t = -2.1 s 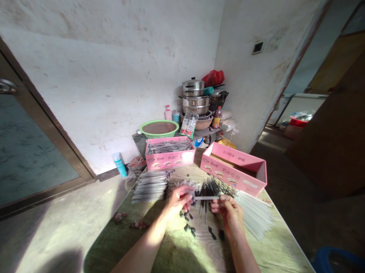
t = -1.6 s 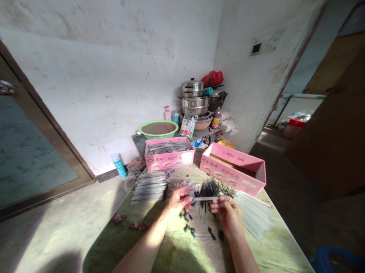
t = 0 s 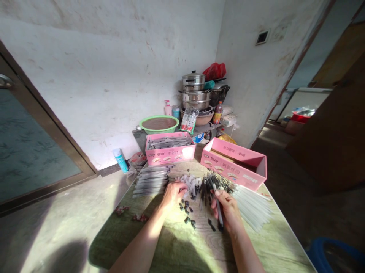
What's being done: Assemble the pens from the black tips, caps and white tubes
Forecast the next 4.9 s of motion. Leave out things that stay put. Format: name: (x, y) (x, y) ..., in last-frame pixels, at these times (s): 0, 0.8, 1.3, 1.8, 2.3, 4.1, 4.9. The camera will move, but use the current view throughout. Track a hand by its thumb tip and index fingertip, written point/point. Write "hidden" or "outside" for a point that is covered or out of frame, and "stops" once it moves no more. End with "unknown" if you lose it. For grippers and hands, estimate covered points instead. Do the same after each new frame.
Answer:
white pen tube: (218, 203) (206, 199) (203, 201) (202, 201) (201, 202) hidden hidden
translucent pen cap: hidden (190, 188) (194, 193) (195, 195) (195, 196) hidden hidden
left hand: (185, 190)/(188, 191) (192, 189)/(191, 188) (193, 191)/(193, 190) (196, 194)/(196, 194) (198, 193)/(196, 189) unknown
right hand: (216, 190)/(213, 195) (206, 200)/(203, 197) (202, 203)/(200, 203) (202, 204)/(202, 207) (201, 202)/(199, 206) (228, 204)/(230, 209) (223, 189)/(225, 196)

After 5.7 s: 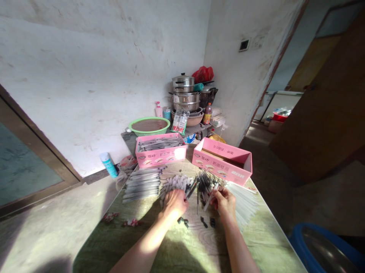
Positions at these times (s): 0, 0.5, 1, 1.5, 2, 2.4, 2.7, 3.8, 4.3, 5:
white pen tube: (210, 198) (222, 188) (222, 188) (220, 188) (202, 194) (212, 188) (211, 188) (197, 190) stops
left hand: (184, 201)/(185, 203) (187, 202)/(187, 203) (186, 202)/(187, 204) (189, 201)/(188, 201) (195, 198)/(188, 196) (183, 197)/(185, 198) (186, 211)/(189, 214) (186, 187)/(183, 187) stops
right hand: (213, 187)/(215, 192) (231, 185)/(234, 190) (232, 185)/(234, 189) (229, 185)/(231, 189) (209, 191)/(210, 190) (220, 187)/(220, 188) (220, 188)/(220, 188) (207, 192)/(207, 192) stops

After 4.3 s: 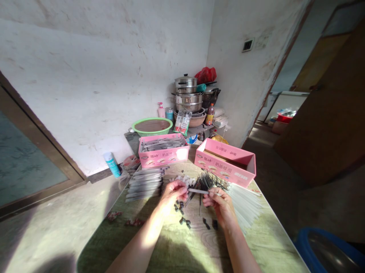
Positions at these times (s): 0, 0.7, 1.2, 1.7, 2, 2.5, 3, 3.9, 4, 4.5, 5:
white pen tube: (200, 191) (200, 191) (200, 192) (200, 193) (199, 193) (199, 193) (199, 193) (207, 190) (206, 192) (204, 194) (208, 208)
black pen tip: (187, 190) (187, 190) (187, 190) (187, 191) (187, 192) (187, 193) (187, 193) (194, 189) (193, 192) (192, 196) (216, 226)
left hand: (189, 188)/(185, 188) (189, 189)/(185, 188) (189, 189)/(186, 189) (190, 193)/(187, 190) (190, 188)/(186, 193) (190, 188)/(189, 186) (190, 189)/(189, 184) (184, 193)/(183, 194) (184, 197)/(183, 199) (189, 195)/(184, 195) (189, 190)/(188, 190)
right hand: (209, 193)/(210, 193) (209, 193)/(210, 193) (208, 193)/(209, 194) (208, 192)/(208, 195) (208, 192)/(208, 195) (208, 192)/(208, 195) (208, 191)/(209, 195) (215, 188)/(216, 192) (215, 188)/(215, 192) (213, 189)/(213, 192) (203, 194)/(199, 201)

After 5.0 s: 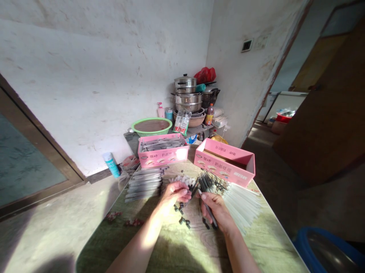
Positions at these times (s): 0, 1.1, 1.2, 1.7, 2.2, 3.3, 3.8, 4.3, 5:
white pen tube: (208, 208) (200, 207) (199, 206) (208, 205) (208, 205) (196, 203) (197, 204) (196, 204) (149, 180)
left hand: (189, 190)/(188, 190) (196, 199)/(191, 198) (194, 195)/(188, 196) (185, 191)/(185, 191) (176, 196)/(176, 195) (190, 193)/(187, 192) (193, 196)/(189, 195) (194, 197)/(190, 195) (153, 173)/(151, 174)
right hand: (203, 193)/(199, 201) (196, 202)/(198, 216) (197, 202)/(197, 214) (204, 192)/(202, 200) (204, 192)/(203, 202) (194, 201)/(195, 212) (195, 202)/(197, 214) (195, 203)/(199, 216) (210, 189)/(209, 187)

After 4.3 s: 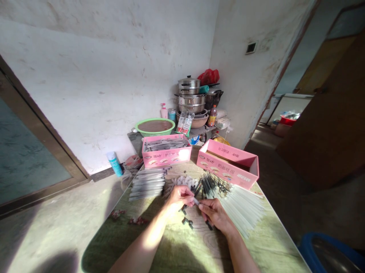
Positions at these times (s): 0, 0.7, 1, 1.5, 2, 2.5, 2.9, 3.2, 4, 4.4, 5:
white pen tube: (199, 205) (153, 179) (147, 176) (152, 174) hidden hidden hidden hidden hidden hidden hidden
white pen tube: hidden hidden hidden hidden (224, 209) (220, 198) (219, 198) (219, 198) (228, 192) stops
left hand: (197, 198)/(193, 196) (157, 173)/(155, 174) (142, 176)/(141, 177) (146, 175)/(147, 174) (189, 196)/(192, 197) (194, 204)/(196, 208) (190, 197)/(192, 202) (191, 203)/(190, 206) (189, 202)/(191, 205) (189, 203)/(191, 206) (194, 191)/(193, 189)
right hand: (198, 203)/(202, 216) (213, 190)/(212, 188) (228, 189)/(227, 194) (224, 210)/(225, 212) (225, 191)/(227, 200) (224, 190)/(224, 193) (223, 190)/(223, 194) (223, 190)/(223, 194) (236, 189)/(238, 194) (233, 188)/(235, 193) (225, 188)/(230, 193)

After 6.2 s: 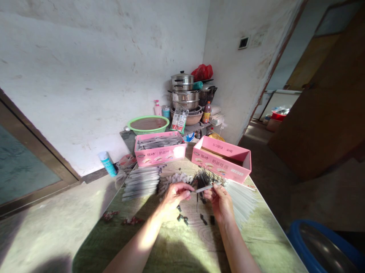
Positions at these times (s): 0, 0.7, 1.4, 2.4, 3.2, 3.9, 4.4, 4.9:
white pen tube: (205, 189) (203, 189) (203, 189) (203, 189) (203, 189) (203, 191) (209, 202) (205, 205)
black pen tip: (192, 193) (191, 193) (191, 193) (191, 193) (191, 193) (192, 197) (211, 219) (212, 222)
left hand: (193, 192)/(193, 192) (195, 196)/(189, 193) (195, 195)/(189, 193) (194, 191)/(189, 200) (193, 190)/(189, 199) (187, 190)/(185, 187) (176, 184)/(180, 183) unknown
right hand: (213, 184)/(214, 188) (210, 185)/(211, 189) (210, 184)/(211, 188) (211, 184)/(211, 189) (211, 184)/(212, 190) (210, 184)/(211, 190) (209, 184)/(207, 189) (200, 189)/(199, 195)

